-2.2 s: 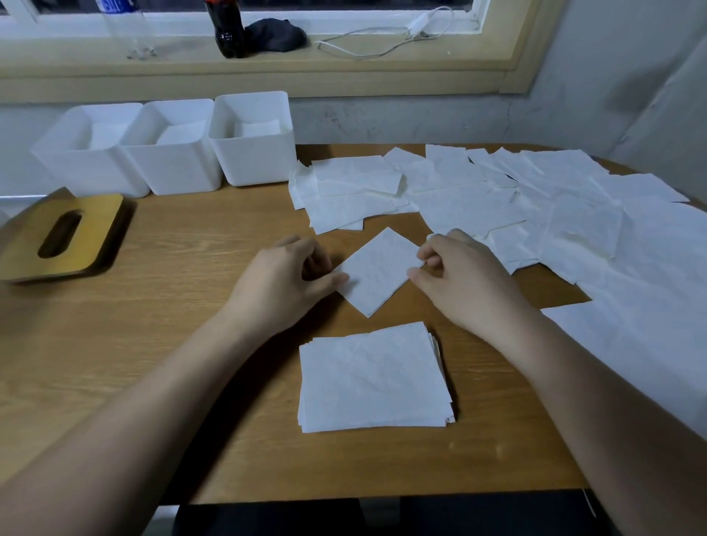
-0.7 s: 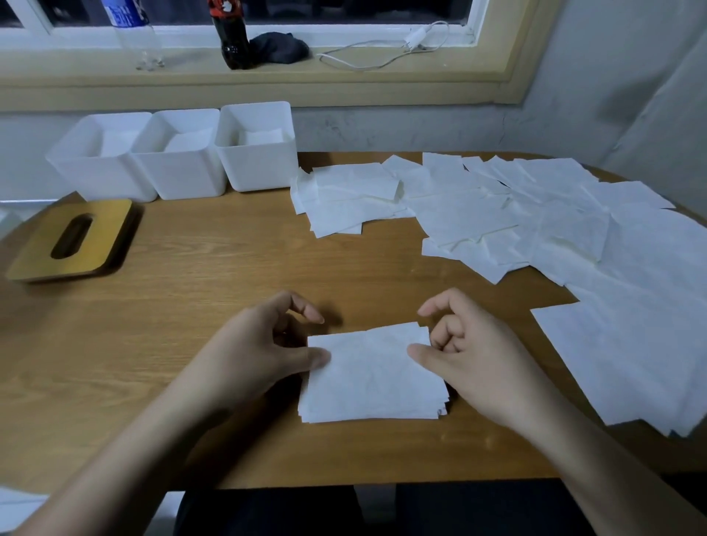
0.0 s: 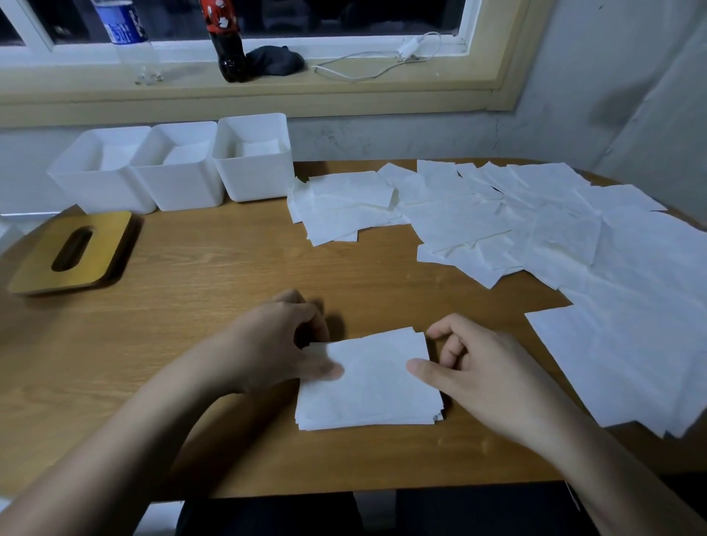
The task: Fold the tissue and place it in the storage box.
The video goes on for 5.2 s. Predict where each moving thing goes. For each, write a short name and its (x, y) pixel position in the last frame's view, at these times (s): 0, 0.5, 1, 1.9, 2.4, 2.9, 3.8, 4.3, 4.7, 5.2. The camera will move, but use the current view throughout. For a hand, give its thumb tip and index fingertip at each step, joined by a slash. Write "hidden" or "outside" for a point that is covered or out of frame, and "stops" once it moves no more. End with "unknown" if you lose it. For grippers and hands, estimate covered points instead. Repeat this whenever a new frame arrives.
stack of white tissues: (370, 382) (371, 372) (366, 334) (366, 330) (362, 318) (364, 318) (363, 325) (368, 315) (363, 317) (339, 232)
left hand: (344, 370)/(325, 346) (343, 357)/(334, 324) (339, 354)/(323, 308) (352, 350)/(330, 305) (354, 343)/(334, 314) (355, 333)/(316, 320) (325, 294)/(318, 312) (339, 317)/(322, 304) (329, 322)/(319, 315) (321, 223)/(308, 193)
right hand: (412, 360)/(425, 335) (409, 363)/(417, 321) (410, 349)/(413, 315) (407, 342)/(417, 278) (398, 338)/(414, 297) (390, 335)/(404, 303) (400, 294)/(405, 293) (409, 315)/(413, 305) (409, 316)/(413, 315) (365, 204)/(372, 200)

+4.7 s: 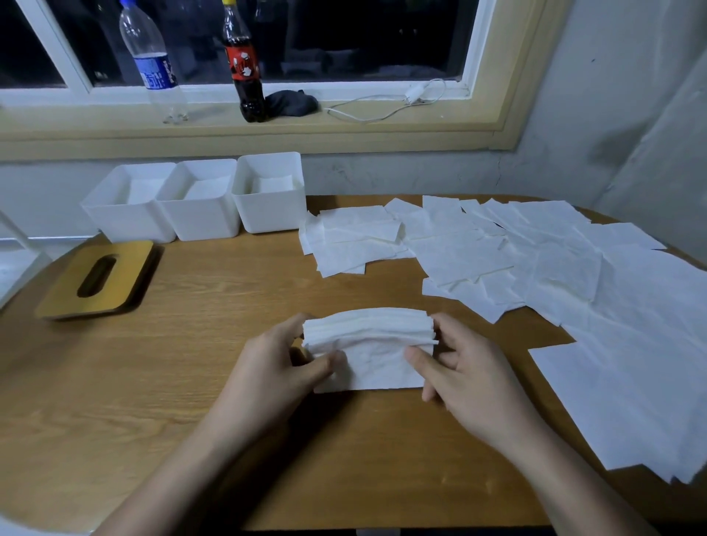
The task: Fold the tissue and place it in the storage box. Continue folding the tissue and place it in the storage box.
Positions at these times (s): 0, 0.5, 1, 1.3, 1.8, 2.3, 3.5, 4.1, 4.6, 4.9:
stack of white tissues: (369, 349) (350, 270) (291, 176) (270, 161) (272, 178) (271, 191) (267, 181) stops
white tissue: (578, 400) (578, 400) (578, 400) (578, 400) (578, 400) (578, 400) (578, 400) (578, 400) (630, 414) (621, 421)
left hand: (337, 354)/(327, 347) (332, 260)/(320, 232) (270, 165)/(258, 180) (248, 147)/(236, 158) (258, 171)/(241, 157) (264, 185)/(258, 171) (301, 195)/(296, 179) (453, 317)/(452, 304) (592, 410)/(585, 390) (578, 426)/(569, 404)
right hand: (414, 349)/(418, 349) (373, 244)/(380, 240) (312, 161)/(308, 150) (281, 136)/(290, 129) (284, 161)/(291, 154) (274, 180)/(275, 171) (363, 201)/(358, 193) (518, 351)/(511, 333) (650, 467)/(650, 445) (647, 482)/(652, 458)

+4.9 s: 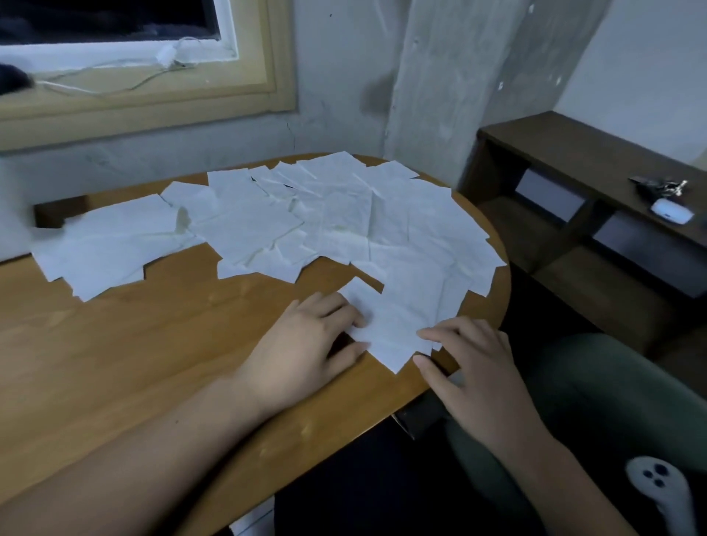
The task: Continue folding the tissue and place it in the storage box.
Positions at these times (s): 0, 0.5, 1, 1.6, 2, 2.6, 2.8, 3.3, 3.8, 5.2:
white tissue: (383, 328) (332, 360) (306, 357) (293, 375) hidden hidden hidden hidden hidden hidden
white tissue: (414, 293) (406, 311) (374, 320) (313, 328) (297, 353) (298, 356) (300, 360) (300, 360) (300, 360) hidden
white tissue: hidden hidden hidden (402, 314) (402, 314) (402, 314) (404, 320) (395, 337) (316, 335) (292, 358)
left hand: (366, 344)/(360, 329) (328, 365)/(307, 373) (309, 342)/(295, 307) (280, 323)/(284, 315) (281, 331)/(260, 321) (273, 343)/(255, 313) (272, 349)/(264, 319) (289, 344)/(287, 333) (293, 332)/(295, 301) (268, 327)/(251, 330)
right hand: (421, 362)/(422, 343) (426, 359)/(425, 359) (393, 321)/(392, 327) (364, 323)/(361, 320) (339, 360)/(352, 336) (364, 353)/(369, 325) (392, 362)/(394, 338) (396, 368)/(399, 371) (363, 319)/(361, 328) (344, 336)/(351, 311)

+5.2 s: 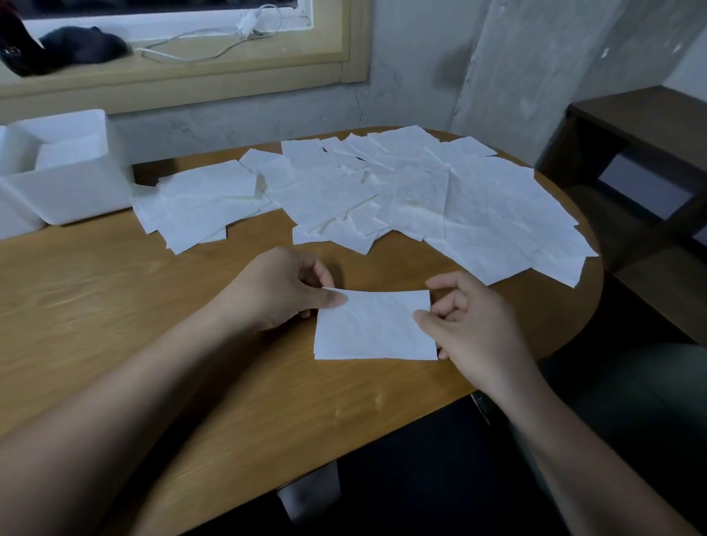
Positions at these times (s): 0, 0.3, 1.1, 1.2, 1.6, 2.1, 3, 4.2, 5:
white tissue: hidden (484, 251) (467, 263) (465, 267) (461, 285) (391, 310) (372, 327) (364, 337) (364, 337)
white tissue: hidden hidden hidden hidden hidden (461, 260) (461, 260) (466, 280) (416, 299)
left hand: (345, 294)/(328, 295) (341, 301)/(326, 291) (352, 308)/(358, 312) (350, 307)/(359, 310) (360, 292)/(365, 258) (362, 286)/(363, 279) (340, 314)/(327, 302) (355, 304)/(349, 293) (366, 289)/(367, 246)
right hand: (419, 311)/(429, 287) (418, 312)/(429, 280) (480, 308)/(483, 309) (478, 312)/(480, 316) (477, 295)/(479, 300) (445, 283)/(440, 293) (414, 304)/(425, 281) (480, 324)/(479, 322) (470, 285)/(468, 295)

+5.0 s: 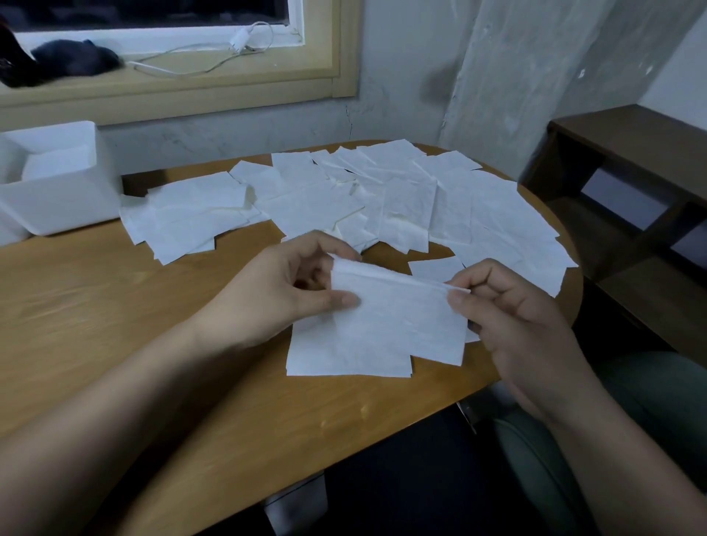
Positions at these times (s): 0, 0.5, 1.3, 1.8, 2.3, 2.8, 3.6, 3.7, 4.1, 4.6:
white tissue: (398, 309) (358, 333) (347, 340) (348, 340) (347, 340) (356, 345) (356, 345) (356, 345) (356, 345) hidden
white tissue: (436, 271) (436, 271) (436, 271) (436, 271) (436, 271) (449, 308) (468, 317) (457, 318) (400, 317) (354, 339)
left hand: (351, 300)/(352, 258) (324, 299)/(323, 296) (318, 318)/(307, 312) (314, 309)/(306, 308) (318, 308)/(318, 300) (325, 303)/(326, 307) (354, 319)/(362, 294) (362, 324)/(370, 271) (346, 294)/(343, 294) (319, 317)/(313, 312)
right hand: (452, 296)/(449, 305) (405, 318)/(408, 299) (385, 334)/(390, 317) (384, 336)/(391, 322) (392, 338)/(397, 324) (444, 376)/(439, 348) (491, 339)/(487, 341) (483, 328)/(478, 331) (454, 297)/(454, 299) (399, 318)/(407, 306)

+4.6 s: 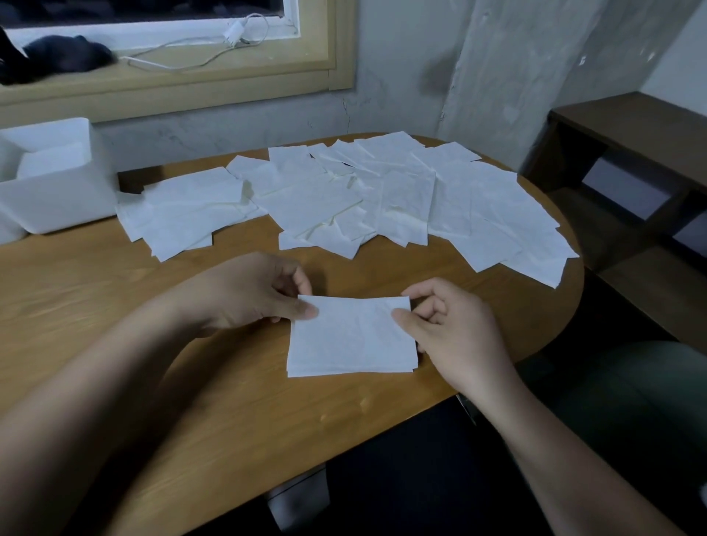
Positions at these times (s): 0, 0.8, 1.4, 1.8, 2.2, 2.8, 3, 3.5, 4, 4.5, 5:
white tissue: hidden (481, 234) (473, 260) (455, 274) (450, 277) (390, 318) (377, 319) (354, 322) (351, 330) (349, 338) (349, 338)
white tissue: hidden hidden hidden hidden hidden (437, 264) (437, 264) (437, 264) (437, 264) (448, 281) (453, 294)
white tissue: hidden (535, 258) (532, 265) (526, 267) stops
left hand: (318, 311)/(311, 306) (320, 283)/(317, 286) (327, 290)/(328, 292) (329, 290)/(329, 294) (331, 290)/(333, 294) (346, 285)/(348, 261) (339, 291)/(324, 289) (316, 315)/(294, 318) (313, 330)/(296, 323) (320, 297)/(298, 293) (338, 302)/(335, 292)
right hand: (398, 312)/(405, 299) (457, 288)/(465, 262) (460, 303)/(468, 281) (471, 311)/(476, 314) (463, 311)/(472, 315) (431, 303)/(438, 314) (418, 292)/(425, 313) (399, 306)/(403, 296) (389, 314)/(402, 291) (449, 326)/(445, 310) (469, 333)/(474, 335)

